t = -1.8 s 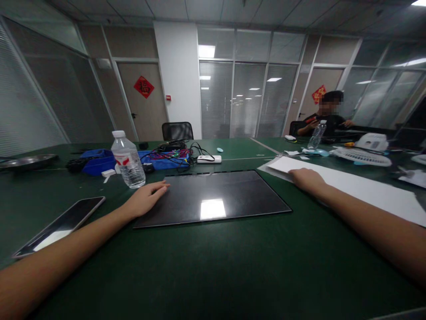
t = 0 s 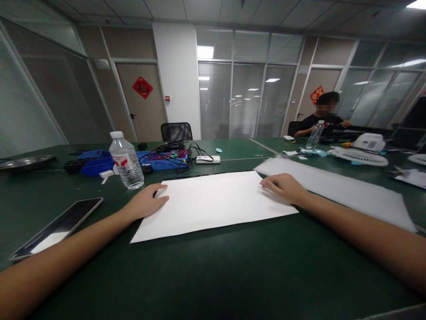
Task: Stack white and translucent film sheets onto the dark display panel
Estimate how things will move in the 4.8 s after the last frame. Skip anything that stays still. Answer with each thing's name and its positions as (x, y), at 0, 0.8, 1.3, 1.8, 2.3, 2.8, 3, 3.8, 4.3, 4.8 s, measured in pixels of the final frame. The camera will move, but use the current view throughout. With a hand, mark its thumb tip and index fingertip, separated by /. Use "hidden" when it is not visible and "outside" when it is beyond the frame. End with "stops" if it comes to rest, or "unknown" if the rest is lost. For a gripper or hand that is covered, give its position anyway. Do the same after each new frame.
translucent film sheet: (333, 185) (334, 186) (327, 184) (284, 188) (255, 191) (225, 201) (211, 202) stops
right hand: (263, 182)/(261, 186) (271, 181)/(268, 176) (284, 178)/(278, 173) (258, 193)/(253, 191) (259, 190)/(258, 191) (258, 186)/(256, 188) (255, 191)/(253, 194) (262, 186)/(261, 184) (266, 183)/(264, 176) (281, 175)/(286, 177)

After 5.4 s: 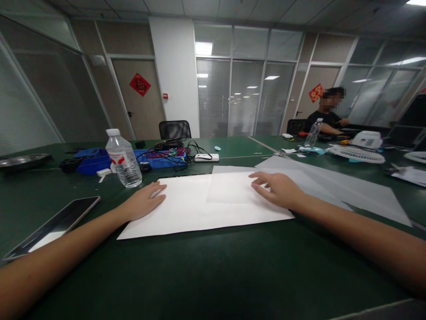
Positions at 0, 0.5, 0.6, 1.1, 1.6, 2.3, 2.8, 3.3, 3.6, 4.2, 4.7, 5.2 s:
translucent film sheet: (261, 186) (239, 186) (228, 186) (218, 192) (211, 197) (207, 200) (208, 200) (208, 200) (208, 200) (208, 200) hidden hidden
translucent film sheet: (336, 184) (336, 184) (336, 184) (336, 184) (336, 184) (336, 184) (329, 183) (327, 183) (304, 181) (257, 187) (229, 198) (219, 206)
right hand: (254, 187)/(251, 179) (258, 183)/(256, 178) (256, 182)/(253, 174) (254, 191)/(255, 187) (259, 182)/(259, 176) (263, 183)/(259, 182) (275, 175)/(283, 168) (278, 171)/(282, 176) (271, 171)/(272, 174) (267, 179)/(268, 176) (260, 185)/(263, 185) (257, 189)/(254, 188)

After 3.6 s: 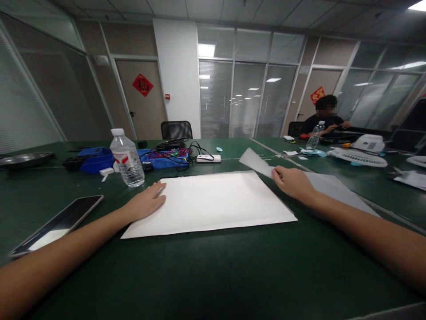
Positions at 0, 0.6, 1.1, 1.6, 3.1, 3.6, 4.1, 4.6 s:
translucent film sheet: (306, 183) (259, 189) (231, 199) (222, 206) (213, 198) (213, 200) (214, 199) (216, 188)
left hand: (165, 197)/(164, 184) (166, 198)/(166, 185) (168, 196)/(167, 186) (169, 197)/(166, 186) (163, 193)/(164, 184) (163, 193)/(165, 184) (167, 192)/(167, 186) (159, 181)/(162, 182)
right hand: (273, 172)/(274, 176) (270, 181)/(270, 178) (262, 186)/(265, 186) (259, 191)/(257, 190) (263, 213)/(248, 191) (266, 226)/(246, 206) (258, 224)/(242, 205) (268, 207)/(253, 205)

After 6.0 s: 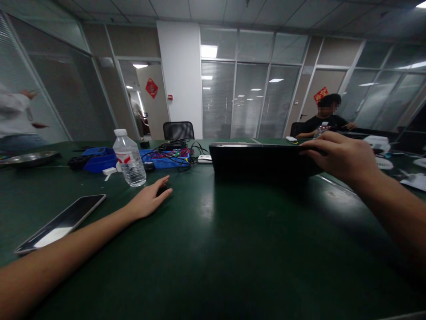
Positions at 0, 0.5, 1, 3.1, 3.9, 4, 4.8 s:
dark display panel: (273, 162) (316, 163) (312, 163) (205, 198) stops
translucent film sheet: hidden hidden hidden (335, 187) (260, 189) (259, 189) (234, 191)
left hand: (171, 190)/(168, 177) (172, 191)/(169, 178) (172, 192)/(169, 179) (173, 198)/(179, 190) stops
right hand: (305, 151)/(303, 145) (325, 153)/(326, 149) (318, 150)/(319, 147) (289, 181)/(294, 181) (270, 185)/(268, 184) (273, 183)/(273, 183) (271, 185)/(269, 179)

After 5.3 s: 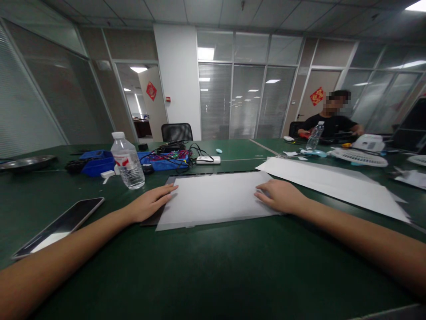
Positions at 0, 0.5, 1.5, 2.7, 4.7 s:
translucent film sheet: (218, 197) (216, 199) (215, 196) (215, 196) (208, 197)
left hand: (172, 196)/(177, 187) (172, 200)/(178, 191) (170, 200)/(174, 193) (167, 200)/(174, 190) (162, 189)/(163, 189)
right hand: (255, 194)/(258, 191) (254, 224)/(240, 207) (255, 218)/(241, 207) (260, 218)/(243, 199) unknown

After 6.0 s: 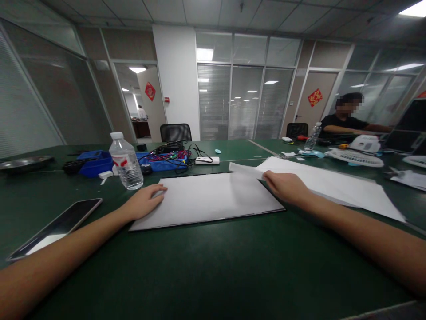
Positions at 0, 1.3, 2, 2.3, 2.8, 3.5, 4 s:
translucent film sheet: (300, 184) (243, 196) (227, 199) (217, 199) (210, 197) stops
right hand: (266, 180)/(266, 179) (267, 183)/(269, 186) (264, 189)/(262, 190) (257, 196)/(253, 193) (251, 210)/(242, 195) (255, 197)/(247, 187) (259, 191)/(253, 182)

